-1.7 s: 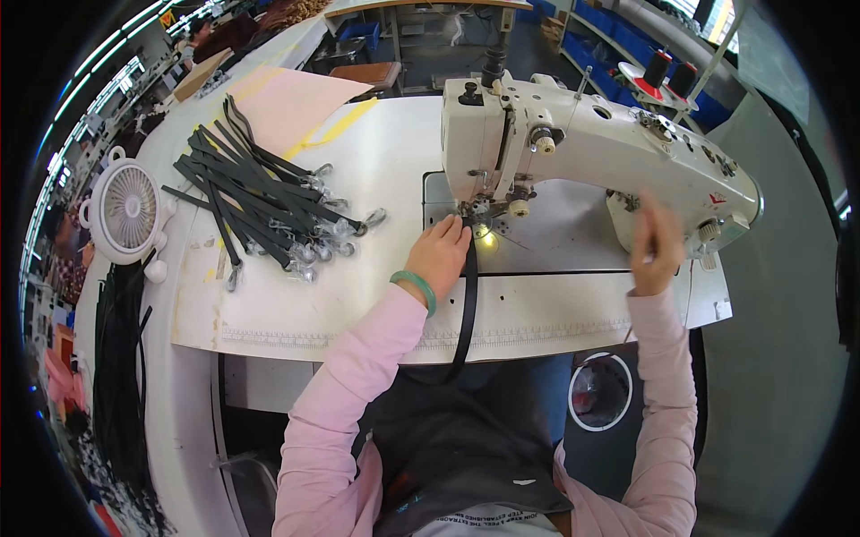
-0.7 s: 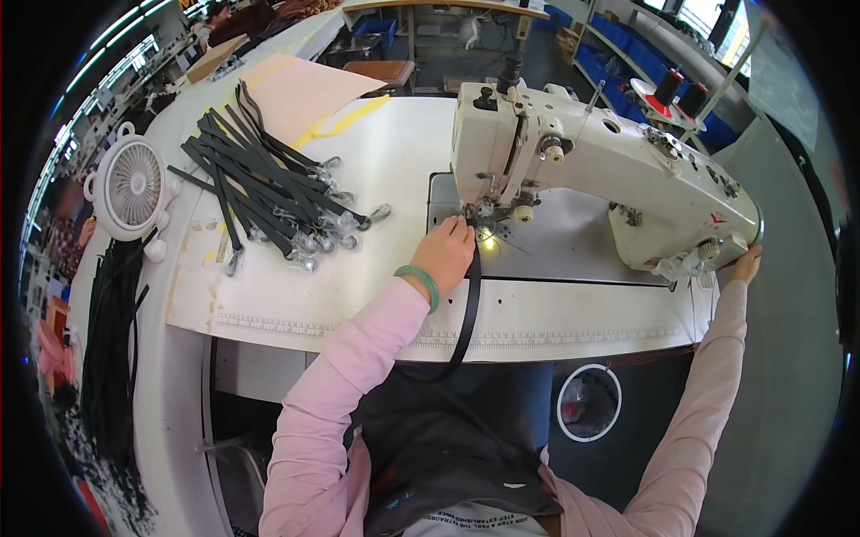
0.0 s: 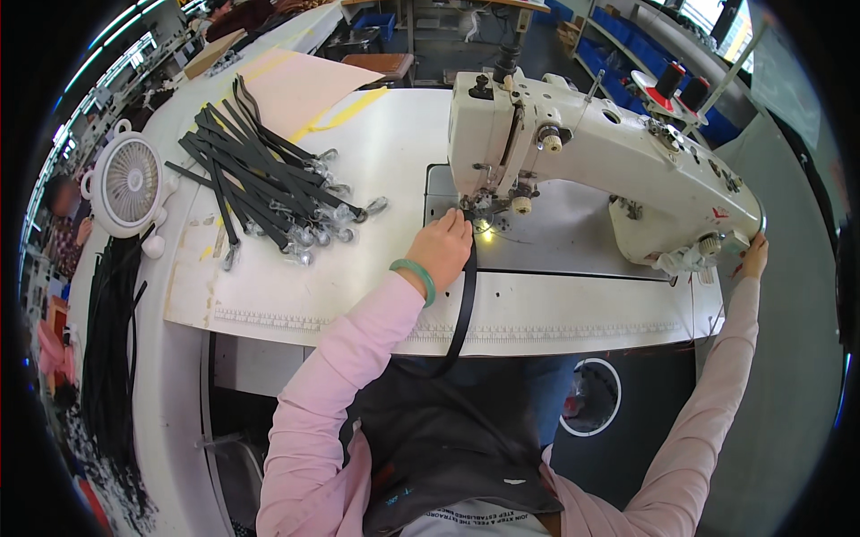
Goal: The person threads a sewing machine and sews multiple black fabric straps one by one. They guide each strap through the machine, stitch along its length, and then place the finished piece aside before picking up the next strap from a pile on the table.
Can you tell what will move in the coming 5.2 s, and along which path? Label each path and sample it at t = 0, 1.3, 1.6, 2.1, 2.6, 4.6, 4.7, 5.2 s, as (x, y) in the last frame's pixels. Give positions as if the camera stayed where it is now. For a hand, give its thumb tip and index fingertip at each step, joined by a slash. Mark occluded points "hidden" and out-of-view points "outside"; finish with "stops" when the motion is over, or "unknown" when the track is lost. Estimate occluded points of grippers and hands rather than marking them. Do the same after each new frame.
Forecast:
long black strap with metal clasp: (466, 303) (468, 301) (475, 300) (463, 303) (462, 303) (475, 273) stops
right hand: (758, 229)/(752, 234) (773, 212)/(770, 219) (758, 252)/(751, 246) (753, 217)/(751, 222) (763, 202)/(760, 206) (486, 324)/(480, 317) stops

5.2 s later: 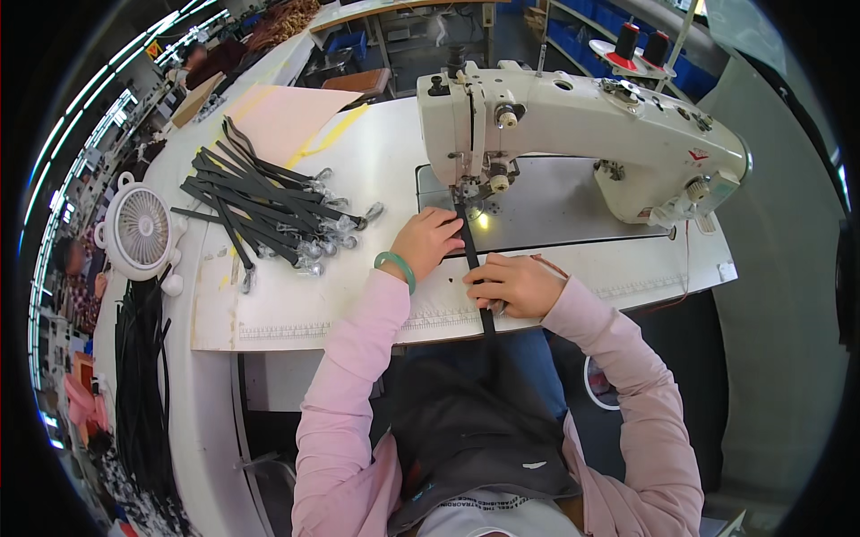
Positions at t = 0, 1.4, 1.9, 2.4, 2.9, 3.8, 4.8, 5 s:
long black strap with metal clasp: (473, 263) (469, 256) (470, 259) (470, 260) (473, 262) (469, 243) (457, 211) (457, 203)
thread snips on a red cord: (497, 307) (494, 307) (494, 307) (494, 307) (500, 308) (497, 299) (539, 259) (557, 258)
left hand: (459, 243)/(460, 221) (457, 254)/(456, 225) (460, 259)/(457, 228) (459, 256)/(457, 229) (462, 256)/(459, 228) (467, 264)/(463, 229) (455, 228)/(455, 220) (447, 209)/(449, 205)
right hand: (487, 305)/(480, 296) (485, 307)/(480, 296) (485, 306)/(477, 298) (487, 304)/(479, 297) (487, 303)/(480, 291) (499, 291)/(480, 281) (524, 249)/(520, 239) (543, 243)/(539, 233)

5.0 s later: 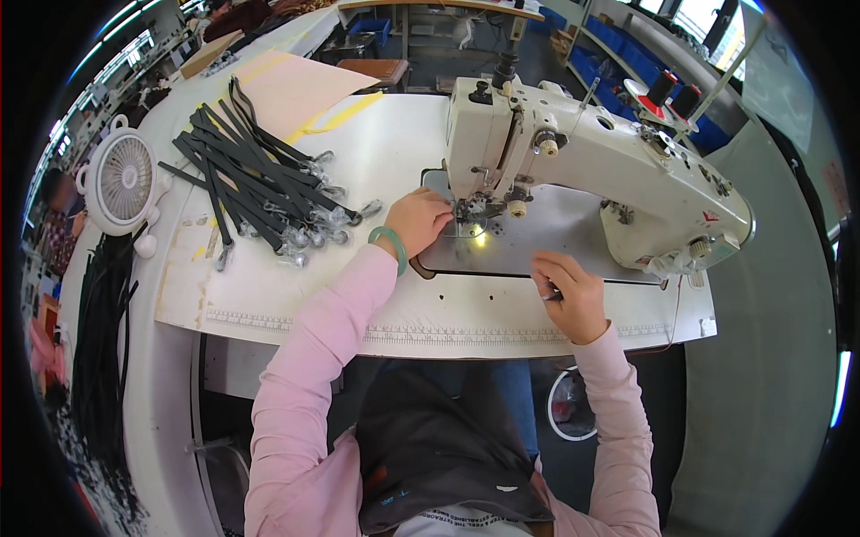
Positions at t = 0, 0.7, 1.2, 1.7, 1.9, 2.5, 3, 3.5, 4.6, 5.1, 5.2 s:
long black strap with metal clasp: (457, 215) (427, 174) (353, 174) (361, 184) (357, 180) (362, 174) (357, 175) (358, 175) (404, 221) (473, 311) (473, 311)
left hand: (446, 220)/(449, 215) (449, 204)/(457, 195) (442, 221)/(432, 216) (446, 224)/(439, 220) (445, 224)/(442, 219) (447, 224)/(447, 216) (448, 226)/(443, 216) (449, 223)/(441, 219) (399, 223)/(395, 218) (474, 285)/(466, 258) (473, 282)/(465, 252)
right hand: (542, 275)/(541, 264) (747, 222)/(743, 224) (745, 230)/(739, 233) (749, 233)/(743, 235) (748, 233)/(743, 234) (751, 237)/(745, 237) (754, 231)/(751, 231) (752, 234)/(747, 233) stops

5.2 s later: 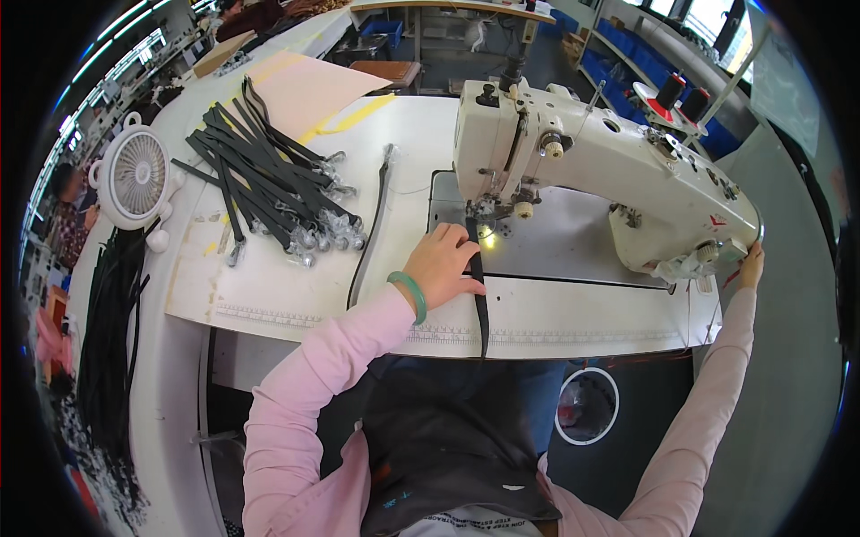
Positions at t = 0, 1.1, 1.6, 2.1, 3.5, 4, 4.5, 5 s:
long black strap with metal clasp: (481, 311) (476, 294) (483, 336) (486, 343) (454, 321) (458, 326) (471, 316) (467, 307)
thread snips on a red cord: hidden (503, 340) (491, 324) (494, 328) (468, 320) (470, 321) (499, 307) (635, 93)
left hand: (482, 283)/(475, 253) (473, 266)/(463, 243) (478, 431)/(456, 416) (483, 452)/(481, 438) (434, 261)/(448, 237) (445, 268)/(452, 239) (458, 273)/(462, 245) (457, 271)/(461, 243)
right hand: (757, 239)/(751, 239) (493, 329)/(479, 316) (486, 314)/(480, 306) (488, 321)/(482, 313) (468, 322)/(462, 317) (467, 320)/(467, 316) (485, 303)/(484, 285) (608, 99)/(618, 52)

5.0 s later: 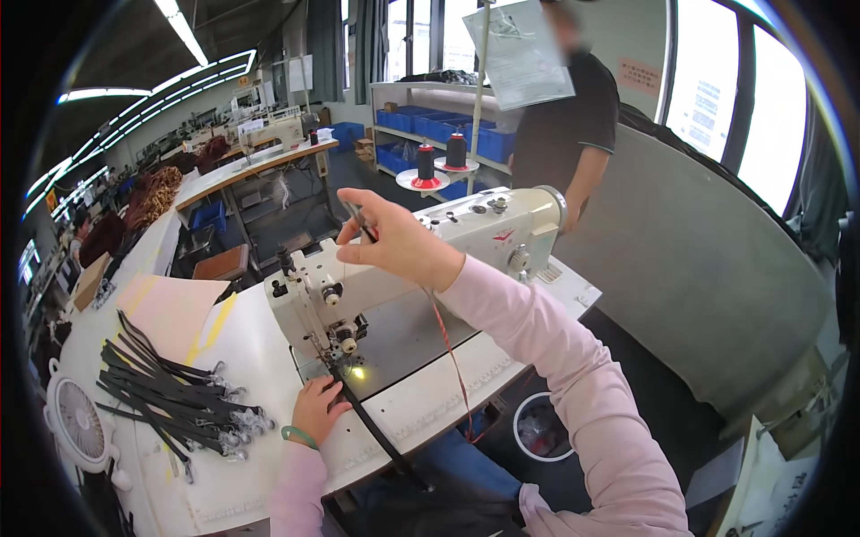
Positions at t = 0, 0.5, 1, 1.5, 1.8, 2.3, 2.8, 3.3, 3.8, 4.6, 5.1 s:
long black strap with metal clasp: (374, 430) (381, 428) (377, 428) (378, 426) (372, 422) (370, 419) (364, 411) (363, 409) (361, 408) (340, 379) (332, 372)
thread snips on a red cord: (360, 222) (394, 374) (387, 424) (396, 436) (395, 438) (393, 437) (393, 437) (396, 441) (412, 438) (386, 403) (556, 244)
right hand: (343, 244)/(338, 199) (379, 383)/(367, 381) (377, 418)/(382, 414) (386, 432)/(372, 427) (388, 433)/(372, 430) (386, 432)/(373, 429) (386, 431)/(373, 428) (385, 434)/(373, 429) (400, 434)/(383, 432) (383, 397)/(361, 395) (544, 229)/(535, 222)

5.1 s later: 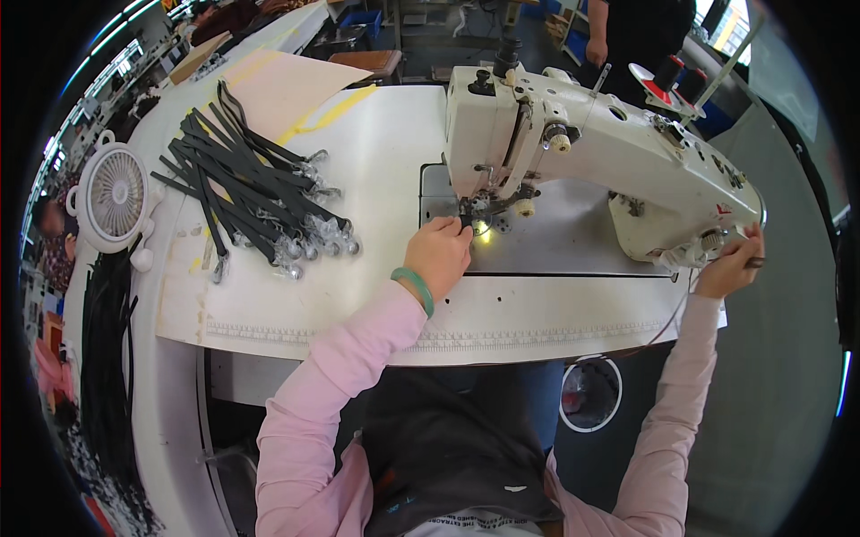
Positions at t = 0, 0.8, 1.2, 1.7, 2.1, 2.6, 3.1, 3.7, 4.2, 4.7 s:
right hand: (754, 240)/(749, 223) (766, 234)/(759, 230) (762, 226)/(754, 227) (779, 218)/(776, 219) (765, 226)/(759, 227) (763, 230)/(756, 229) (771, 209)/(768, 211) (773, 228)/(767, 226) (760, 240)/(754, 237) (761, 236)/(755, 236)

